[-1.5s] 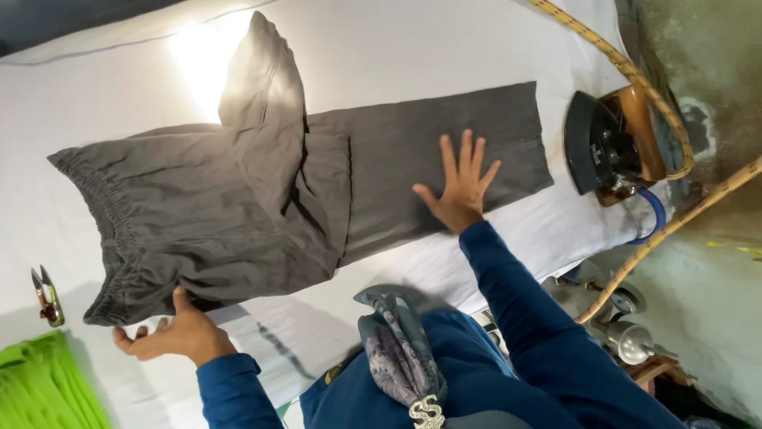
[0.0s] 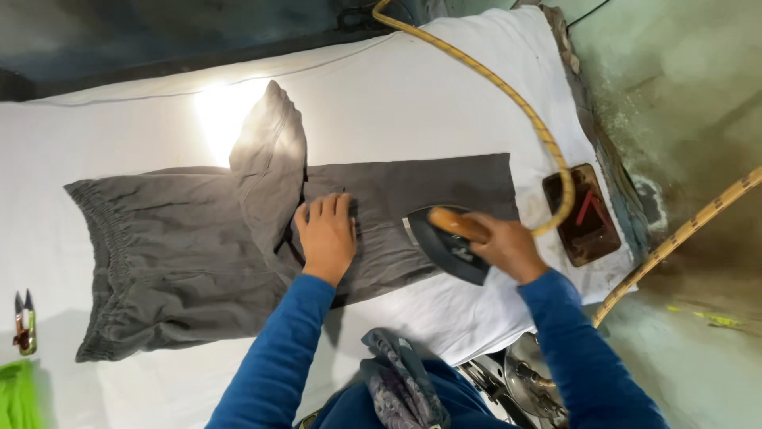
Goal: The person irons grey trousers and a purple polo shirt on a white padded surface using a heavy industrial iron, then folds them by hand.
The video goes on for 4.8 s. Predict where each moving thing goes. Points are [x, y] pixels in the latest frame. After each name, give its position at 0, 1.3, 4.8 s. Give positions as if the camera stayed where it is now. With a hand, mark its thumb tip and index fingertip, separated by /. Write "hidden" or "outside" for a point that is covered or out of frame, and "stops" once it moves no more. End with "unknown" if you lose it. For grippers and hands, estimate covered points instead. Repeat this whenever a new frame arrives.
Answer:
grey trousers: [298, 238] [274, 258] [303, 231]
steam iron with wooden handle: [450, 242] [186, 184] [594, 193]
left hand: [350, 226]/[348, 205] [243, 310]/[208, 293] unknown
right hand: [475, 252]/[471, 222] [215, 187]/[209, 184] [614, 196]/[648, 172]

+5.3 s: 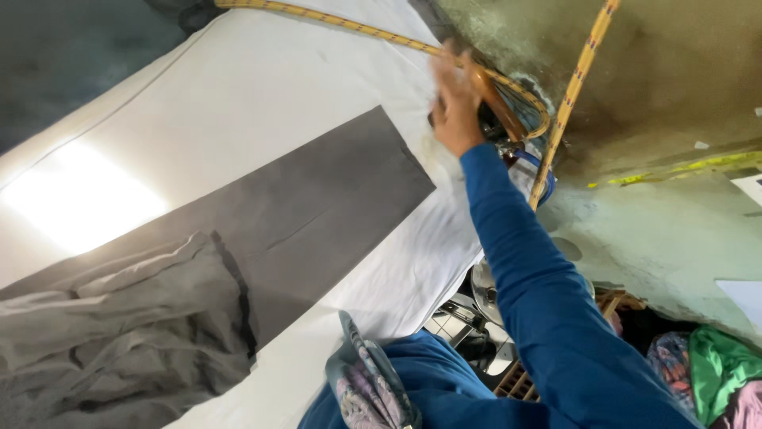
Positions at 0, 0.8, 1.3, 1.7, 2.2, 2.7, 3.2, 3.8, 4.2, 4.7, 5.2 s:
grey trousers: [202, 292] [202, 301] [185, 309] [207, 307] [215, 296] [208, 298] [218, 277] [226, 262] [253, 228] [271, 233] [230, 262]
right hand: [439, 114]/[429, 80] [383, 215]/[373, 212] [369, 240]/[360, 239] [444, 195]/[415, 194] [447, 189]/[444, 182] [447, 160]/[442, 156] [420, 176]/[418, 160] [415, 204]/[417, 187] [425, 206]/[425, 193] [443, 192]/[447, 178] [391, 120]/[382, 115]

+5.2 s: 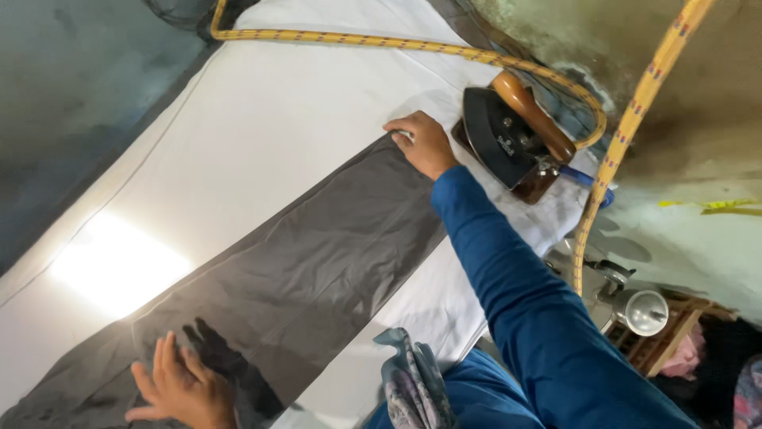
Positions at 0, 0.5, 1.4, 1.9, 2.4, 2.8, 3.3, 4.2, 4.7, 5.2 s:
grey trousers: [238, 316] [239, 314] [245, 315] [220, 350] [200, 358] [210, 354] [209, 345] [202, 351] stops
left hand: [182, 354]/[170, 342] [177, 298]/[173, 297] outside outside outside outside [12, 421]/outside [69, 409]/[61, 401] [97, 367]/[65, 349] [221, 310]/[197, 282]
right hand: [399, 141]/[389, 136] [399, 134]/[412, 138] [324, 261]/[314, 226] [222, 283]/[208, 275] [185, 299]/[189, 286] [194, 284]/[196, 275] [185, 277]/[180, 272] [266, 278]/[253, 260] [293, 214]/[280, 207] [325, 211]/[327, 202]

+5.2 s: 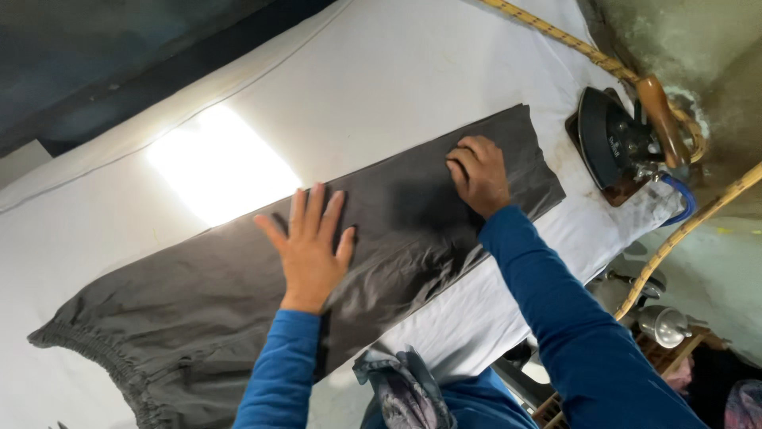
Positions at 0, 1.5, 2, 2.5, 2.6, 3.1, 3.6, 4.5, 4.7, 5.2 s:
grey trousers: [304, 272] [294, 301] [276, 300] [290, 287] [298, 285] [309, 276] stops
steam iron with wooden handle: [625, 137] [625, 137] [625, 137] [625, 137] [625, 137] [625, 137] [625, 137] [607, 130] [592, 132] [553, 182]
left hand: [348, 238]/[337, 202] outside [149, 426]/outside outside outside [176, 425]/[153, 418] [335, 356]/[334, 345] [425, 345]/[435, 330] [415, 342]/[383, 309] [396, 293]/[368, 263]
right hand: [453, 167]/[455, 160] outside outside outside [202, 415]/[176, 422] [264, 416]/[232, 394] [470, 272]/[474, 242] [620, 155]/[649, 129] [615, 141]/[645, 114] [582, 189]/[582, 142]

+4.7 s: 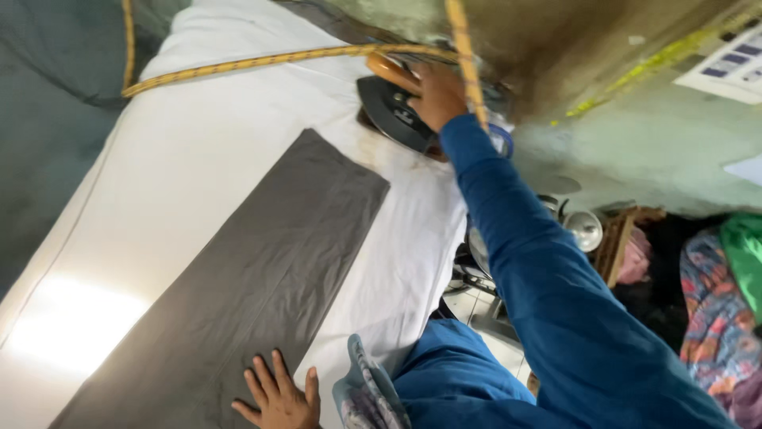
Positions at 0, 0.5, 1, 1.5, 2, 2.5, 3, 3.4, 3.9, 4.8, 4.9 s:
steam iron with wooden handle: [402, 105] [376, 170] [322, 135] [237, 287] [118, 401] outside outside outside [192, 421] [267, 358] [309, 293]
left hand: [314, 375]/[275, 360] [256, 347]/[224, 332] [256, 303]/[217, 291] [159, 395]/[137, 384] outside outside outside outside outside outside outside
right hand: [410, 107]/[416, 73] [379, 172]/[360, 132] [318, 131]/[317, 122] [221, 304]/[212, 295] outside/[84, 425] outside outside outside outside [267, 397]/[258, 384] [309, 318]/[305, 308]

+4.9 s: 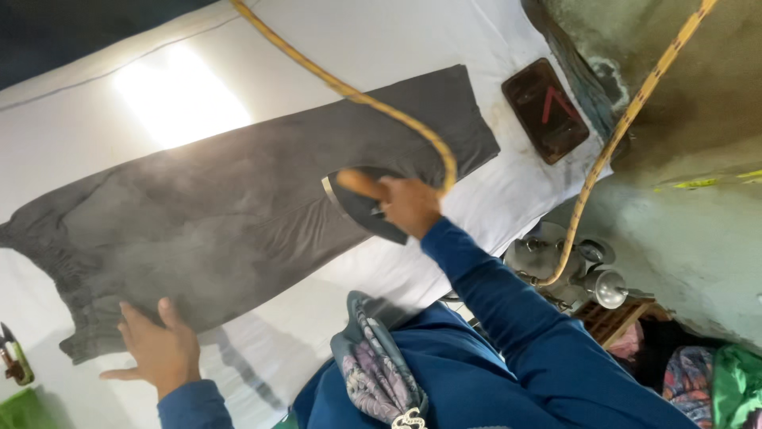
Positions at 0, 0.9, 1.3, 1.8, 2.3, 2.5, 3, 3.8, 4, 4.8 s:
grey trousers: [256, 209] [256, 209] [256, 209] [256, 209] [284, 199] [211, 216] [197, 239] [202, 238] [199, 237] [57, 305]
steam iron with wooden handle: [371, 203] [472, 107] [544, 106] [550, 109] stops
left hand: [161, 304]/[122, 313] [319, 223]/[281, 203] [314, 192]/[279, 173] [358, 147]/[326, 118] [368, 201]/[333, 173] [238, 233]/[250, 196] [64, 312]/[102, 283] [201, 221]/[160, 199] [225, 212]/[192, 187] [170, 338]/[176, 324]
right hand: [387, 212]/[387, 203] [493, 99]/[491, 93] [556, 93]/[610, 58] [509, 118]/[520, 102] [454, 108]/[454, 96] [248, 174]/[277, 102] [253, 235]/[243, 200] [308, 199]/[316, 182] [307, 212]/[323, 200] [48, 342]/[6, 306]

